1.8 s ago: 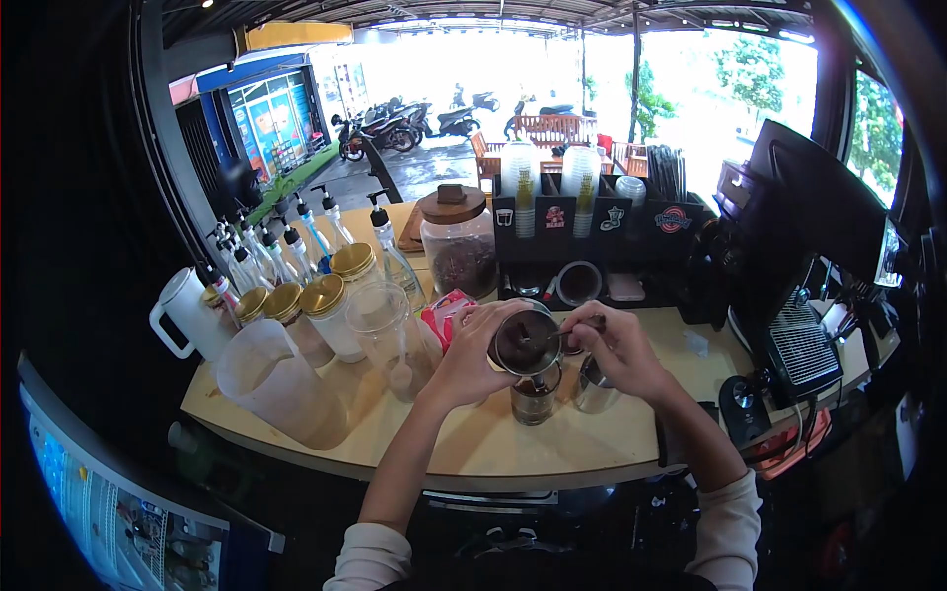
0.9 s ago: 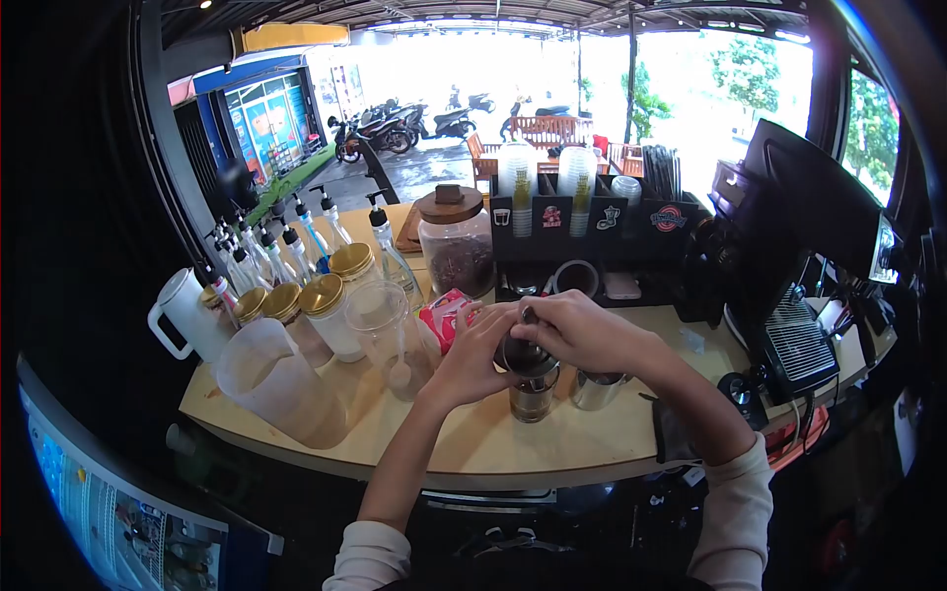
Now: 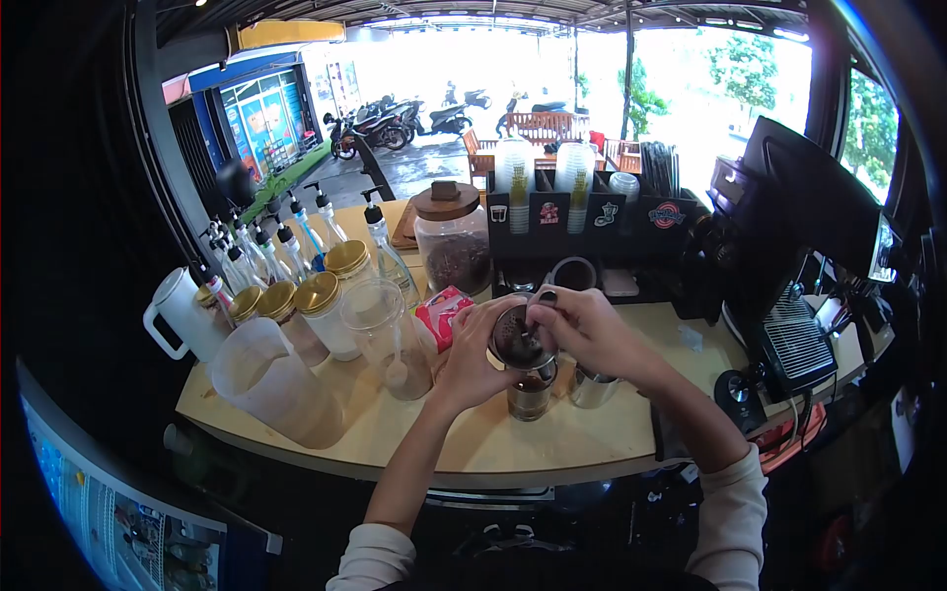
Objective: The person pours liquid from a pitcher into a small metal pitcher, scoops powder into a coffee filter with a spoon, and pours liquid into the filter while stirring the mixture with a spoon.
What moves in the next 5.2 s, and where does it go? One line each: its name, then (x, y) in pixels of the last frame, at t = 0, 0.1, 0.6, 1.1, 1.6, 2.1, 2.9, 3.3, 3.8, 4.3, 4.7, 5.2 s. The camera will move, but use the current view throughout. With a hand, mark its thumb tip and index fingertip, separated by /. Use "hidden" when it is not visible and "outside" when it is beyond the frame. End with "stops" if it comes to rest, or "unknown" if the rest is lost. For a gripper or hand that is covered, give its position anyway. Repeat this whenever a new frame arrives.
metal drip coffee filter: (521, 338) (519, 334) (525, 339) (525, 339) (525, 338) (524, 331) (532, 344) (535, 352) (541, 351) stops
metal spoon: (536, 316) (541, 315) (548, 325) (553, 331) (571, 322) (617, 362) (561, 410) stops
small steel pitcher: (593, 386) (593, 386) (593, 386) (593, 386) (593, 386) (593, 386) (593, 386) (593, 386) (599, 376) (626, 324) (614, 301) (594, 287)
left hand: (529, 369)/(519, 302) (530, 367)/(513, 301) (547, 368)/(507, 316) (536, 372)/(516, 308) (530, 370)/(520, 304) (537, 364)/(514, 304) (547, 373)/(517, 321) (552, 381)/(523, 329) (555, 384)/(525, 323) (551, 381)/(521, 320) (550, 379)/(521, 320) (555, 380)/(528, 319)
right hand: (533, 317)/(534, 317) (547, 309)/(542, 317) (557, 311)/(552, 317) (562, 317)/(557, 327) (583, 307)/(574, 318) (618, 355)/(619, 349) (571, 433)/(560, 421) (596, 417)/(588, 403) (623, 367)/(625, 372) (649, 308)/(662, 315) (626, 277)/(642, 280) (600, 264)/(622, 264)

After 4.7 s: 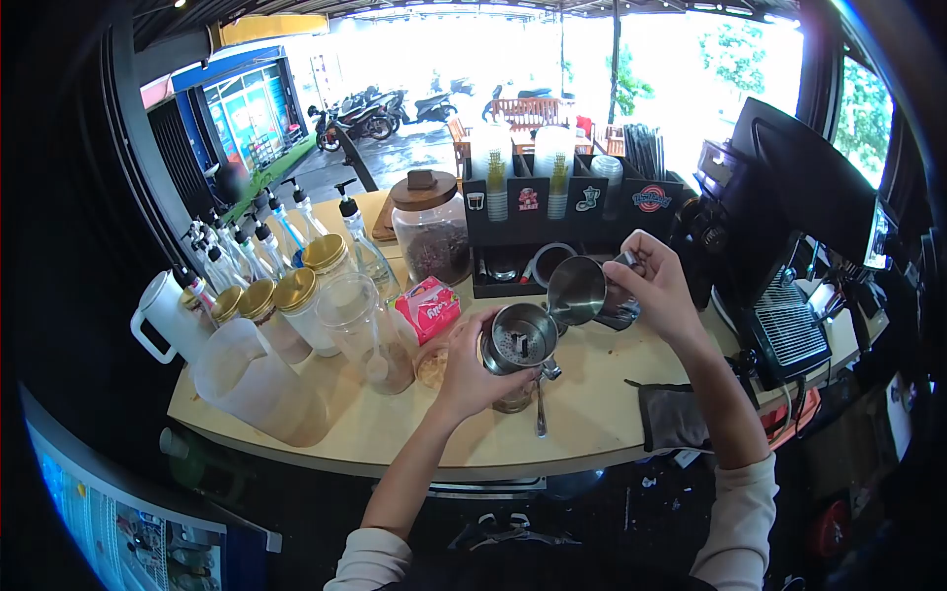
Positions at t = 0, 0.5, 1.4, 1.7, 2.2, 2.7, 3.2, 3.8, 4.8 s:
metal drip coffee filter: (521, 338) (521, 339) (511, 337) (512, 332) (503, 331) (499, 332) (500, 333) (503, 341) (503, 341)
small steel pitcher: (587, 293) (566, 279) (571, 276) (564, 282) (574, 286) (600, 328) (593, 361) (591, 363) (581, 365)
left hand: (530, 371)/(498, 311) (534, 372)/(505, 310) (528, 370)/(491, 308) (525, 368)/(490, 305) (520, 363)/(481, 302) (517, 363)/(478, 306) (517, 364)/(477, 308) (524, 373)/(481, 313) (390, 396)/(351, 349)
right hand: (606, 264)/(623, 267) (577, 251)/(601, 251) (585, 248)/(609, 249) (575, 254)/(602, 254) (592, 257)/(611, 260) (629, 306)/(639, 312) (625, 349)/(632, 355) (624, 355)/(625, 359) (357, 368)/(346, 352)

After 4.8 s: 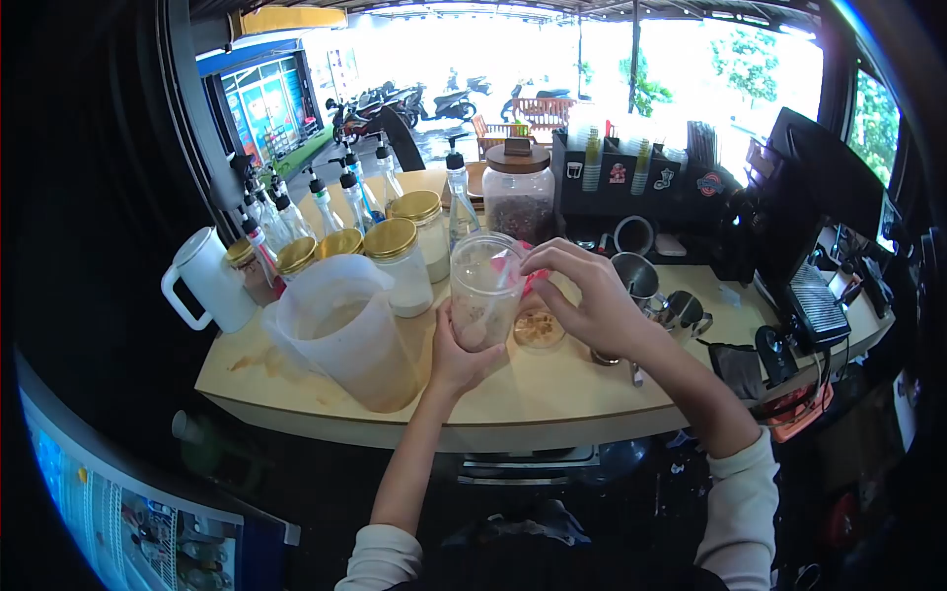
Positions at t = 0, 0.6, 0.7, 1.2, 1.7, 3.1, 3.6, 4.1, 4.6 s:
clear jar of brown powder: (484, 293) (508, 316) (507, 314) (506, 314) (506, 314) (474, 297) stops
white plastic spoon: (476, 324) (494, 335) (493, 335) (494, 337) (492, 336) (659, 263) (669, 270) (660, 262) (666, 270)
right hand: (539, 285)/(531, 268) (511, 330)/(508, 320) (511, 331)/(505, 322) (514, 333)/(505, 324) (508, 331)/(503, 326) (690, 265)/(680, 255) (697, 278)/(689, 261) (692, 274)/(682, 254) (697, 284)/(687, 261)

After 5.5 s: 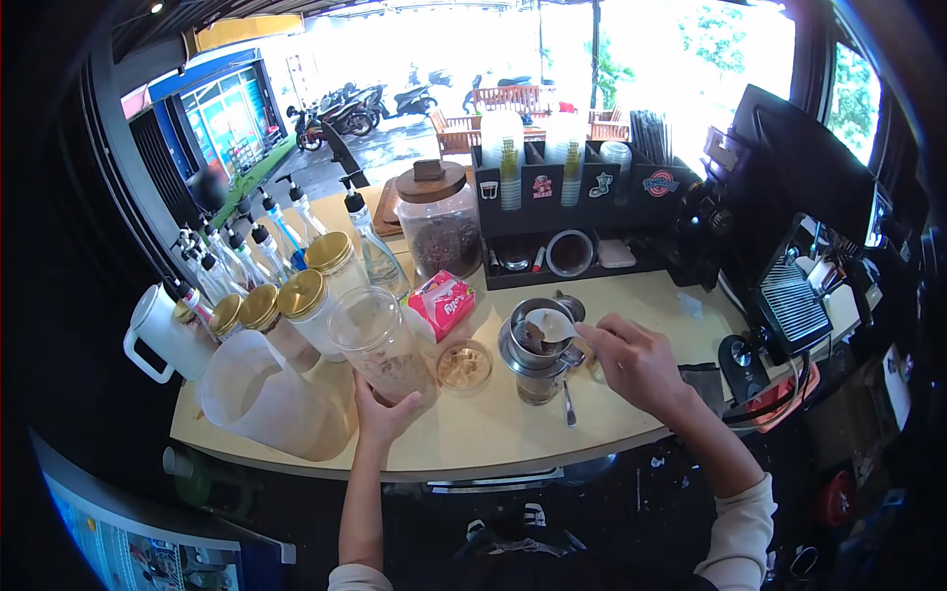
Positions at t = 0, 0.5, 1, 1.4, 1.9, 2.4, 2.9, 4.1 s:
small steel pitcher: (598, 366) (598, 366) (598, 366) (598, 366) (598, 366) (598, 366) (598, 366) (617, 351)
white plastic spoon: (562, 327) (563, 323) (577, 306) (580, 305) (546, 294) (380, 308) hidden hidden
left hand: (419, 394)/(374, 355) (419, 394)/(373, 355) (419, 395)/(374, 355) (419, 395)/(374, 354) (421, 396)/(377, 355) (418, 396)/(366, 354) (406, 398)/(357, 375) (557, 374)/(523, 311)
right hand: (600, 349)/(582, 328) (601, 342)/(583, 325) (614, 330)/(596, 310) (616, 332)/(600, 310) (589, 326)/(568, 302) (399, 322)/(380, 316) (617, 321)/(614, 307) (647, 339)/(643, 350)

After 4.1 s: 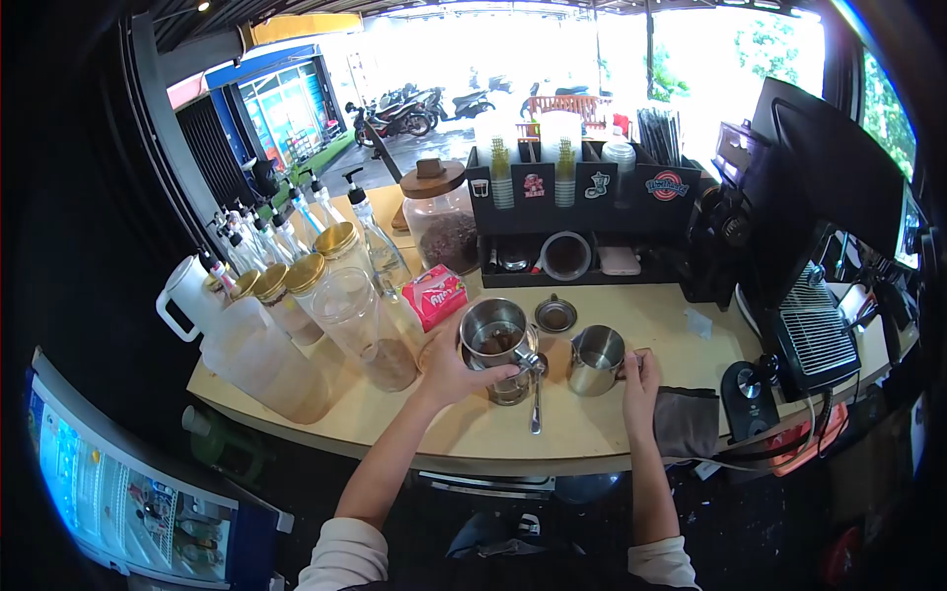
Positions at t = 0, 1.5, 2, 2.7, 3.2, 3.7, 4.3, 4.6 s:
small steel pitcher: (595, 361) (400, 240) (367, 229) (333, 218) (314, 214) (299, 207) (290, 205) (281, 207)
right hand: (630, 352)/(625, 363) (566, 251)/(589, 255) (552, 248)/(575, 249) (544, 250)/(568, 247) (554, 251)/(579, 248) (561, 245)/(587, 245) (547, 233)/(575, 234) (563, 235)/(591, 239)

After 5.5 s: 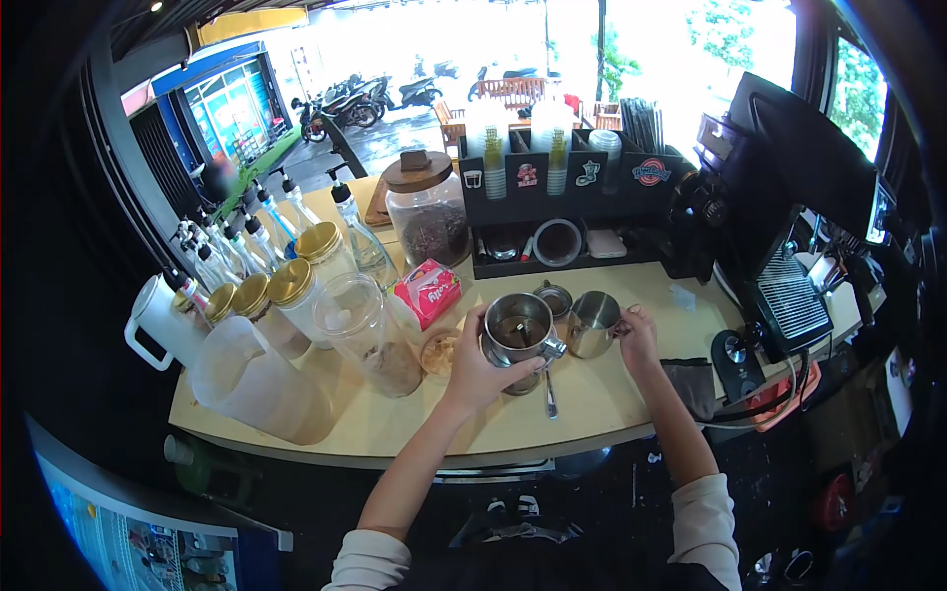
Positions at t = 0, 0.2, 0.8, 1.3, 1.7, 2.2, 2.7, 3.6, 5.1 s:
metal drip coffee filter: (518, 329) (518, 328) (518, 328) (517, 327) (515, 318) (517, 311) stops
metal spoon: (550, 393) (550, 393) (561, 389) (607, 307) (540, 337) (535, 333) (539, 316) (551, 312) (542, 305)
left hand: (542, 364)/(501, 308) (542, 362)/(500, 307) (542, 362)/(499, 307) (547, 357)/(501, 300) (538, 350)/(501, 292) (520, 348)/(514, 274) (516, 351)/(523, 273) stops
right hand: (620, 310)/(628, 317) (619, 317)/(625, 313) (562, 392)/(555, 381) (626, 299)/(613, 296) (550, 343)/(536, 327) (566, 349)/(541, 327) (571, 344)/(545, 321) (555, 326)/(550, 315) (558, 324)/(540, 310)

